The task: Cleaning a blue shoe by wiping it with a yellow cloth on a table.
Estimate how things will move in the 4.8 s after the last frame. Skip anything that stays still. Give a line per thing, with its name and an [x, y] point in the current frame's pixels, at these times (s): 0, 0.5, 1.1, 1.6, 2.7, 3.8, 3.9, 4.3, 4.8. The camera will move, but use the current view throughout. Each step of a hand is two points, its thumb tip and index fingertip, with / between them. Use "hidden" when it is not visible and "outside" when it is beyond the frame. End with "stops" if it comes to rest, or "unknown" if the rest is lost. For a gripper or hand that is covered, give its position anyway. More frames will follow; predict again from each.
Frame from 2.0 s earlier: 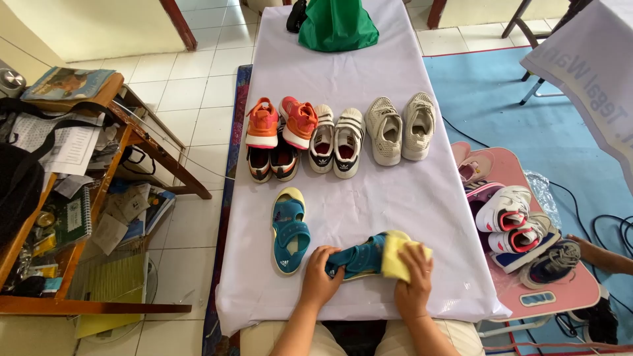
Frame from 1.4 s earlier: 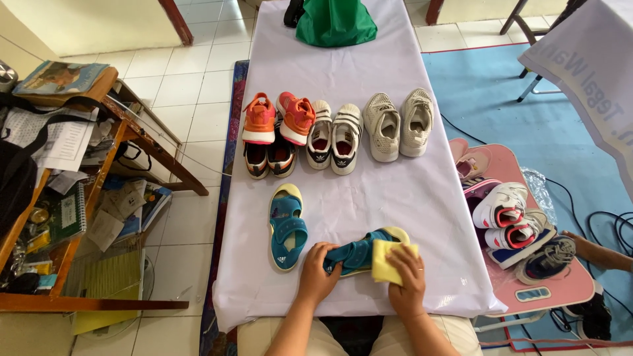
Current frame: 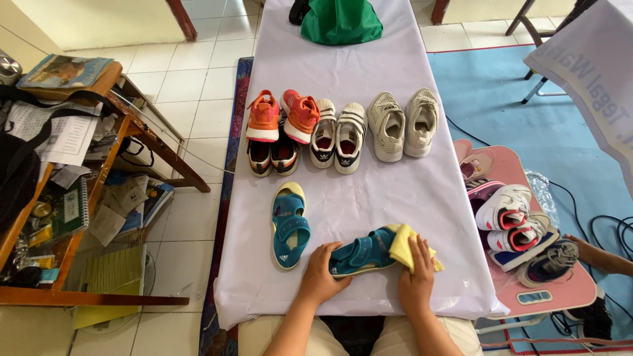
blue sandal with yellow toe: [368, 252] [360, 243] [359, 242] [362, 240] [363, 241] [364, 241] [360, 248] [357, 253] [358, 255]
yellow cloth: [408, 247] [395, 250] [380, 262] [371, 268] [370, 270] [372, 270] [382, 264] [383, 267] [388, 264]
left hand: [354, 274]/[342, 244] [347, 266]/[334, 245] [349, 267]/[338, 253] [348, 267]/[338, 252] [349, 268]/[340, 254] [351, 271]/[343, 255] [349, 271]/[343, 254] [344, 269]/[338, 253] [343, 268]/[338, 255]
right hand: [409, 272]/[410, 239] [403, 277]/[399, 244] [390, 283]/[379, 253] [380, 281]/[365, 259] [381, 285]/[361, 263] [380, 281]/[363, 261] [390, 284]/[378, 256] [392, 282]/[377, 261] [398, 282]/[382, 258]

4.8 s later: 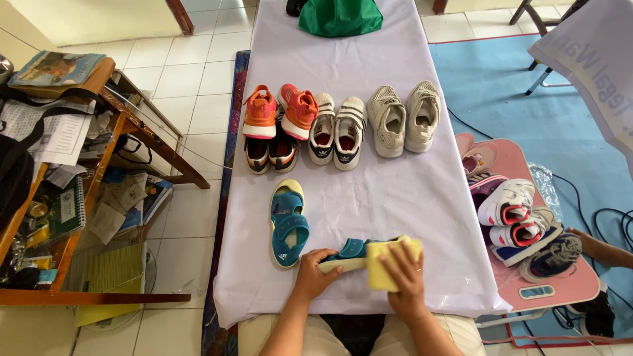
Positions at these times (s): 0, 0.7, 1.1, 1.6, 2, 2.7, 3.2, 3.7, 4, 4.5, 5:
blue sandal with yellow toe: [358, 253] [357, 254] [355, 255] [365, 255] [368, 244] [367, 245] [360, 253] [378, 237] [375, 237] [375, 237] [362, 246]
yellow cloth: [389, 263] [388, 255] [386, 261] [400, 254] [364, 268] [353, 274] [390, 257] [365, 262] [364, 261] [365, 261] [377, 258]
left hand: [343, 267]/[338, 253] [341, 264]/[338, 254] [342, 266]/[339, 254] [324, 253]/[339, 254] [326, 252]/[339, 254] [327, 252]/[337, 254] [329, 254]/[338, 251] [339, 257]/[344, 244] [417, 291]/[419, 275] [475, 355]/[469, 352] [339, 252]/[340, 253]
right hand: [399, 281]/[383, 258] [396, 280]/[383, 248] [393, 291]/[378, 254] [405, 281]/[395, 246] [374, 290]/[351, 261] [364, 292]/[339, 266] [399, 281]/[387, 249] [370, 285]/[355, 255] [369, 281]/[354, 253] [370, 282]/[356, 252] [386, 277]/[381, 249]

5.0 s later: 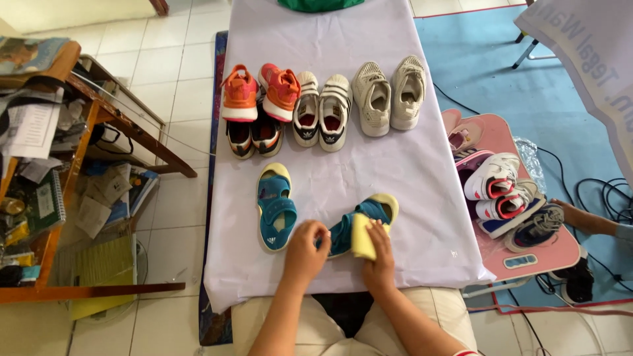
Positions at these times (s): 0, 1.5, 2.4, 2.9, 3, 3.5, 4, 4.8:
blue sandal with yellow toe: [350, 225] [359, 235] [354, 234] [348, 219] [347, 218] [358, 220] [355, 228] [348, 225]
yellow cloth: [364, 236] [403, 209] [385, 215] [383, 223] [383, 223] [403, 221] [397, 224] [368, 242]
left hand: [326, 233]/[327, 234] [332, 246]/[326, 235] [327, 250]/[329, 231] [329, 244]/[319, 223] [330, 242]/[315, 220] [346, 255]/[325, 225] [335, 244]/[323, 231] [332, 243]/[323, 242]
right hand: [374, 254]/[368, 227] [407, 224]/[410, 200] [396, 230]/[378, 207] [389, 243]/[377, 214] [389, 243]/[378, 214] [406, 234]/[417, 209] [403, 235]/[401, 213] [375, 255]/[354, 236]

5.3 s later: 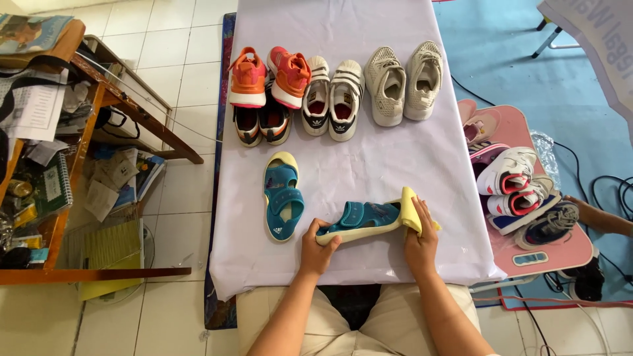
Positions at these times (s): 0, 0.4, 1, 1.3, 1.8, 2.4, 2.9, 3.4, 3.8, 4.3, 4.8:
blue sandal with yellow toe: [363, 220] [363, 220] [362, 210] [363, 219] [357, 219] [358, 218] [366, 219] [357, 231] [374, 224] [366, 223] [369, 219]
yellow cloth: [411, 211] [410, 214] [365, 238] [401, 220] [376, 231] [379, 232] [394, 240] [387, 217] [328, 266] [403, 213] [417, 215]
left hand: [340, 236]/[330, 232] [340, 236]/[331, 231] [339, 233]/[332, 228] [340, 237]/[333, 227] [342, 234]/[332, 218] [343, 236]/[333, 216] [346, 236]/[317, 204] [337, 244]/[337, 223] [341, 237]/[336, 219] [342, 238]/[337, 216] [346, 234]/[335, 214]
right hand: [415, 225]/[414, 200] [412, 227]/[415, 203] [376, 255]/[352, 231] [408, 239]/[403, 211] [386, 256]/[370, 222] [386, 255]/[368, 223] [410, 256]/[396, 232] [391, 236]/[375, 210] [347, 276]/[316, 262] [410, 239]/[399, 205] [416, 238]/[417, 204]

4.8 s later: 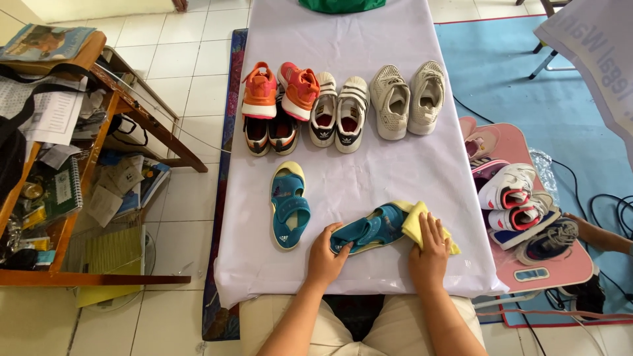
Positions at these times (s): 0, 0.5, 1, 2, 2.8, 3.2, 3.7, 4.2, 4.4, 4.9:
yellow cloth: [420, 225] [398, 235] [414, 234] [399, 237] [408, 226] [403, 231] [404, 231] [406, 226] [391, 240] [401, 235]
right hand: [419, 248]/[421, 215] [405, 258]/[395, 223] [424, 256]/[418, 226] [407, 259]/[394, 228] [415, 254]/[412, 217] [411, 258]/[405, 221] [410, 256]/[404, 221] [414, 254]/[411, 218] [402, 262]/[384, 229] [411, 257]/[399, 226]

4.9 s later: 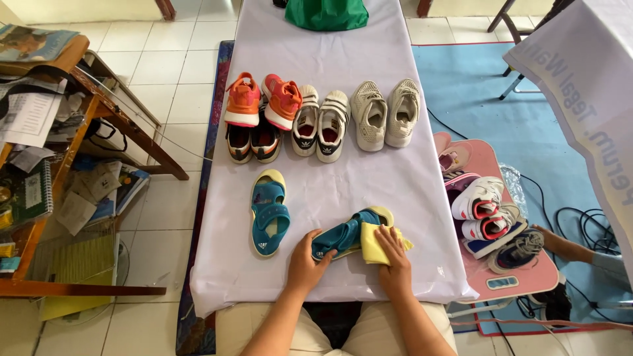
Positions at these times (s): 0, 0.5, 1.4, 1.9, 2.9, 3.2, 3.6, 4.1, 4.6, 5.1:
blue sandal with yellow toe: [349, 232] [350, 220] [382, 192] [382, 192] [382, 192] [382, 192] [382, 192] [394, 187] [401, 190] [400, 194]
blue sandal with yellow toe: [270, 214] [270, 214] [270, 214] [275, 210] [326, 237] [328, 236] [329, 235] [329, 235] [327, 236] [322, 228]
yellow cloth: [379, 243] [403, 236] [402, 233] [392, 245] [357, 232] [373, 221] [384, 222] [382, 217] [383, 218] [345, 232]
left hand: [334, 250]/[320, 230] [344, 253]/[328, 229] [324, 239]/[302, 222] [280, 240]/[262, 222] [319, 270]/[303, 230] [316, 267]/[302, 229] [317, 266]/[301, 234] [320, 266]/[296, 230] [312, 257]/[289, 242] [322, 251]/[321, 236]
right hand: [388, 264]/[377, 234] [403, 258]/[414, 228] [400, 255]/[412, 226] [396, 259]/[398, 234] [367, 248]/[362, 221] [378, 237]/[379, 211] [388, 230]/[390, 216] [386, 224]/[386, 220] [387, 230]/[390, 216] [353, 244]/[346, 223]

